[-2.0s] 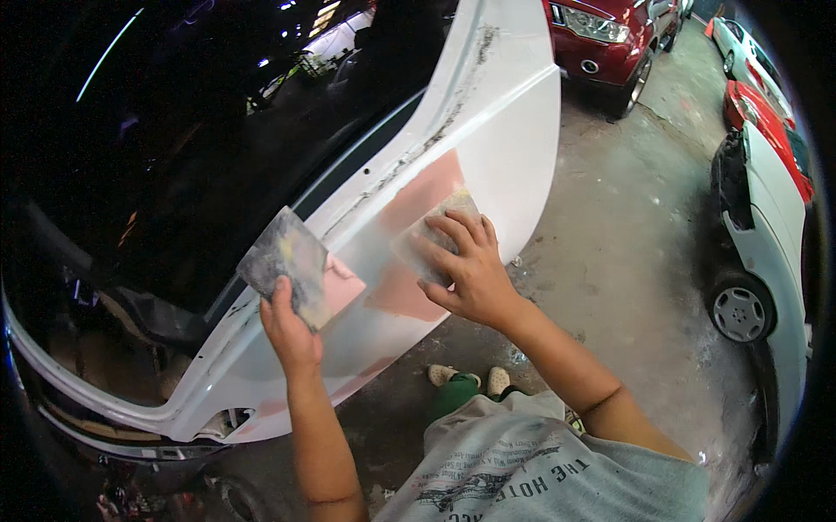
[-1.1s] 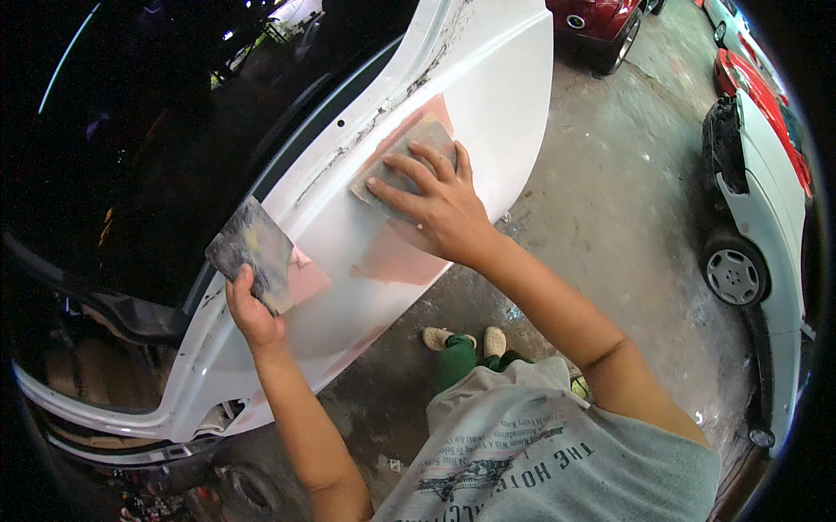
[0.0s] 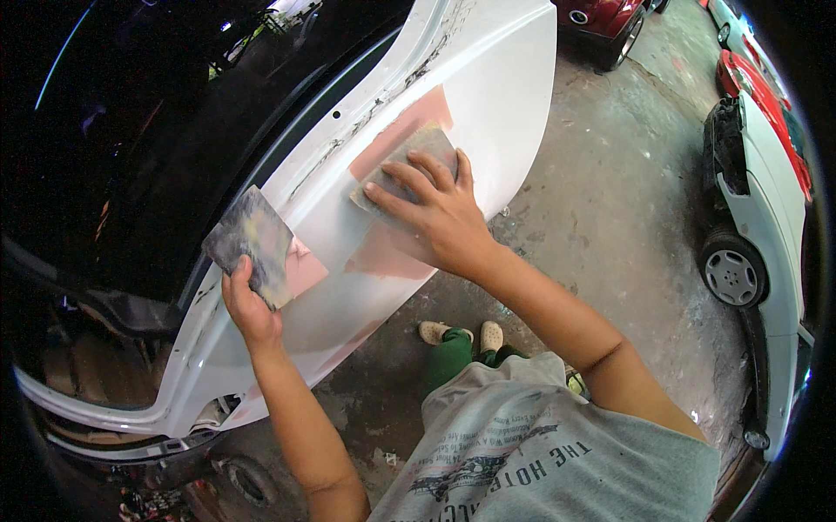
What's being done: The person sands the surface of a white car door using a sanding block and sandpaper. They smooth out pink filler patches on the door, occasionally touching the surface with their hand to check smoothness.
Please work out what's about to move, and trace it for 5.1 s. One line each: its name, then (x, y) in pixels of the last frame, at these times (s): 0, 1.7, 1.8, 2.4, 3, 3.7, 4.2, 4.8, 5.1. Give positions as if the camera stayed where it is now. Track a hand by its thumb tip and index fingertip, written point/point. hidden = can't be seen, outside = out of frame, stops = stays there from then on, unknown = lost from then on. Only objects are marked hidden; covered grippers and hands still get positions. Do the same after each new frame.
metal putty spreader with yellow smear: (263, 251) (266, 251) (266, 250) (308, 264) (308, 293) (258, 250) stops
gray-pink metal putty spreader: (405, 176) (404, 163) (415, 173) (419, 239) (460, 237) (398, 162) (440, 189) (459, 109) (432, 147)
left hand: (239, 259)/(245, 239) (240, 260)/(245, 241) (241, 260)/(245, 240) (283, 271)/(286, 252) (275, 298)/(284, 272) (233, 258)/(242, 227) stops
right hand: (401, 230)/(375, 193) (409, 211)/(385, 180) (414, 216)/(391, 186) (426, 301)/(400, 235) (462, 284)/(439, 247) (394, 216)/(371, 178) (434, 234)/(418, 198) (453, 131)/(460, 95) (424, 179)/(423, 138)

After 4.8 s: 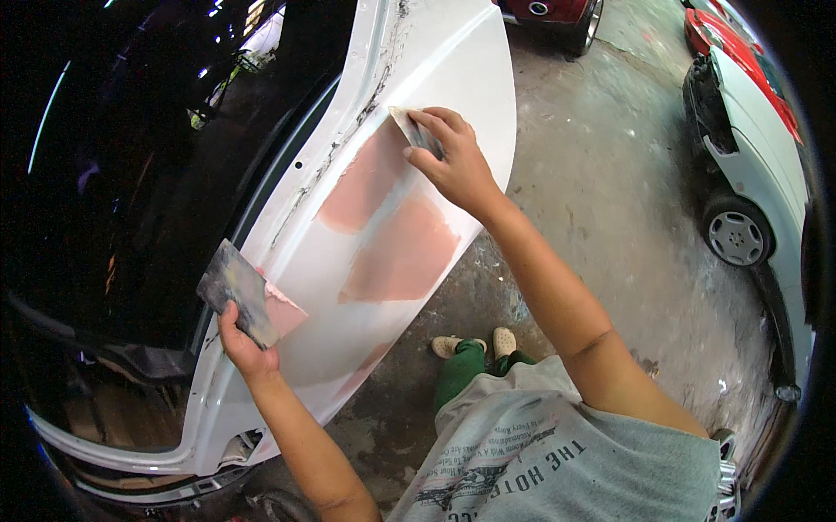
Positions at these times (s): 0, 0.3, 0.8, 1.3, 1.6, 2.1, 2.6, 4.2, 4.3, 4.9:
metal putty spreader with yellow smear: (249, 296) (250, 299) (249, 297) (249, 299) (246, 297) (249, 297) (297, 309) (426, 284) (430, 290) (456, 338)
gray-pink metal putty spreader: (415, 134) (396, 176) (429, 130) (406, 209) (440, 138) (400, 209) (554, 243) (481, 133) (476, 127) (432, 126)
left hand: (228, 302)/(234, 270) (228, 305)/(234, 273) (227, 303)/(233, 272) (226, 303)/(232, 273) (224, 303)/(232, 273) (226, 305)/(233, 274) (281, 311)/(281, 291) (404, 293)/(392, 272) (408, 298)/(393, 277) (440, 354)/(416, 346)
right hand: (412, 157)/(414, 121) (394, 208)/(387, 168) (434, 152)/(434, 123) (408, 244)/(398, 207) (439, 158)/(440, 128) (396, 249)/(391, 210) (575, 236)/(542, 210) (493, 134)/(487, 123) (485, 129)/(479, 118) (450, 118)/(444, 112)

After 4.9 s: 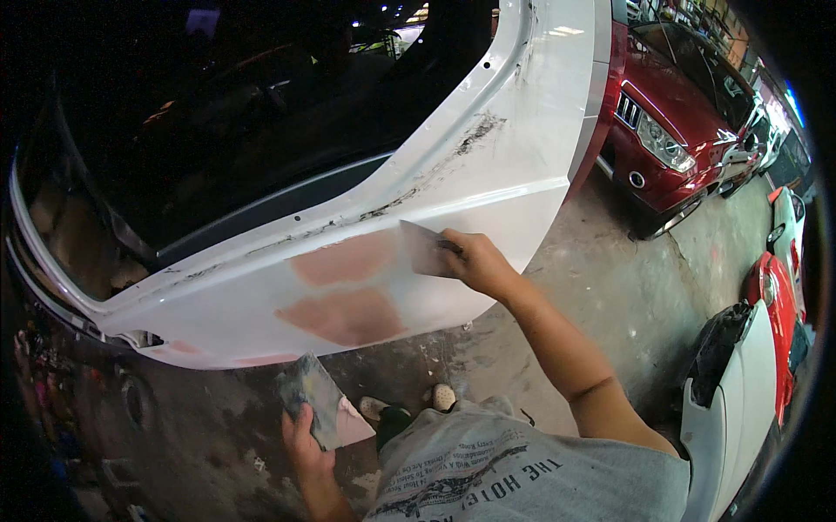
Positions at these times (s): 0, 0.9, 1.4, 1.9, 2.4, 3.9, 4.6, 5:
metal putty spreader with yellow smear: (324, 405) (347, 401) (355, 396) (344, 404) (342, 402) (207, 438) (208, 464) (190, 464)
gray-pink metal putty spreader: (427, 249) (455, 330) (487, 257) (447, 306) (420, 266) (228, 388) (237, 421) (173, 421)
left hand: (303, 406)/(297, 387) (325, 405)/(321, 387) (333, 398)/(329, 382) (326, 406)/(319, 389) (325, 405)/(319, 387) (187, 445)/(195, 431) (199, 473)/(205, 467) (180, 470)/(188, 470)
right hand: (445, 254)/(446, 244) (461, 328)/(458, 317) (494, 257)/(494, 250) (457, 308)/(456, 300) (435, 247)/(429, 241) (222, 384)/(226, 375) (233, 421)/(236, 410) (163, 415)/(166, 409)

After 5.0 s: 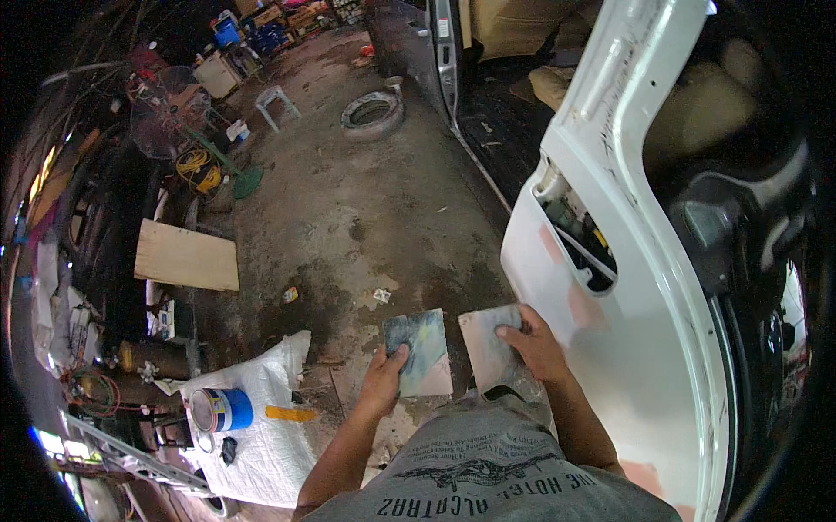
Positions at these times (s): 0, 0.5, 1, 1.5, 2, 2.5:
metal putty spreader with yellow smear: (418, 354) (375, 292) (298, 225) (251, 257) (252, 301) hidden
gray-pink metal putty spreader: (494, 346) (409, 268) (325, 223) (249, 191) (252, 225) (210, 247)
left hand: (403, 348)/(397, 338) (358, 283)/(365, 281) (292, 229)/(297, 228) (241, 264)/(250, 269) (251, 300)/(252, 308) (227, 228)/(232, 245)
right hand: (500, 331)/(498, 312) (404, 263)/(403, 226) (322, 215)/(328, 191) (243, 179)/(246, 183) (248, 222)/(251, 220) (206, 238)/(207, 243)

